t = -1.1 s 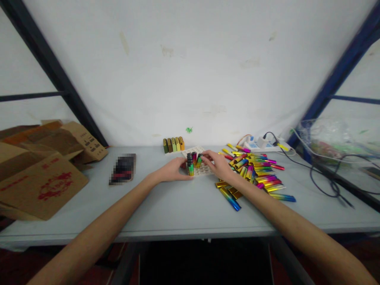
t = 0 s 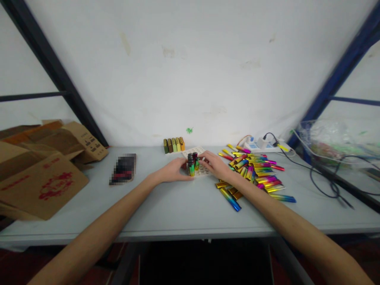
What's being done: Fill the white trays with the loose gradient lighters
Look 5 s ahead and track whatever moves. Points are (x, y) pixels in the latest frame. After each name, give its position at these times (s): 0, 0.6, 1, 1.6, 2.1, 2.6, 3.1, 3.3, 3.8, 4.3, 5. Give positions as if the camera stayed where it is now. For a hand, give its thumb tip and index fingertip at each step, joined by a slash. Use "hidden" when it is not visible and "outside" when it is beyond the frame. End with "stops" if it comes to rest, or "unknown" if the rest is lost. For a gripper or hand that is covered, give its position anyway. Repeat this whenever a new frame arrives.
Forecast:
red and gold gradient lighter: (226, 156) (226, 156) (226, 156) (226, 156) (226, 156) (226, 156) (225, 156) (224, 156) (220, 151) (213, 154) (214, 157)
right hand: (200, 162)/(197, 160) (199, 163)/(194, 158) (199, 162)/(197, 159) (199, 161)/(198, 157) (201, 161)/(196, 148) (201, 162)/(194, 150) (214, 151)/(212, 148) (222, 154)/(226, 154) (216, 150)/(217, 148) (209, 152)/(210, 152) (206, 156)/(214, 164)

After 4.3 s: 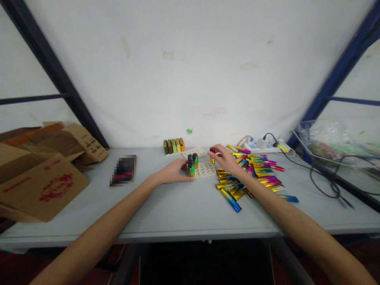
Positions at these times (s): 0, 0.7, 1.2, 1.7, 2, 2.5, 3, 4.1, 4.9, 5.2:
red and gold gradient lighter: (213, 155) (214, 158) (211, 157) (203, 161) (200, 163) (197, 162) stops
silver and gold gradient lighter: hidden (230, 154) (230, 154) (230, 154) (230, 154) (230, 154) hidden (212, 160) stops
right hand: (209, 153)/(211, 153) (206, 157)/(214, 165) (204, 156)/(207, 160) (200, 161)/(204, 166) (198, 165)/(201, 167) (195, 166)/(199, 165) (223, 152)/(224, 148) (207, 154)/(213, 161) (209, 156)/(212, 162) (207, 156)/(210, 164)

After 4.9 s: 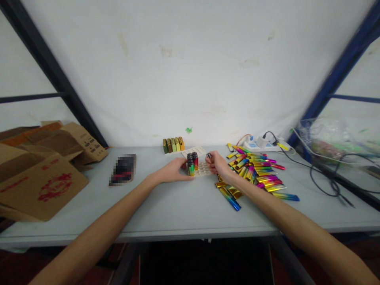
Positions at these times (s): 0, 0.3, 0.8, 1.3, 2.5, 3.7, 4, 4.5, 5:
silver and gold gradient lighter: (210, 158) (209, 160) (208, 162) (201, 164) (196, 166) stops
gold gradient lighter: (230, 147) (230, 147) (230, 147) (230, 147) (230, 147) (215, 152) (210, 155) (211, 154) (211, 158)
right hand: (209, 155)/(211, 161) (206, 155)/(209, 163) (207, 156)/(210, 165) (198, 159)/(199, 159) (206, 155)/(210, 162) (220, 156)/(211, 153) (210, 153)/(211, 150) (211, 146)/(209, 150) (208, 152)/(212, 162)

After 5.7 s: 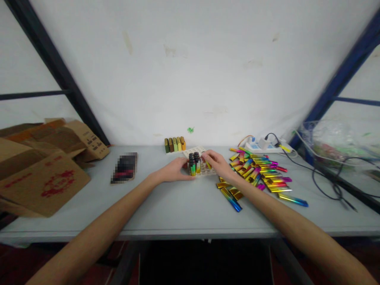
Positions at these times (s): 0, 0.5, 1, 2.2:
gold gradient lighter: (207, 162) (201, 166) stops
gold and pink gradient lighter: (236, 150) (236, 150) (236, 150) (216, 148)
right hand: (203, 155)/(201, 159) (197, 165)/(203, 167) (195, 168)/(203, 171) (216, 150)/(213, 145)

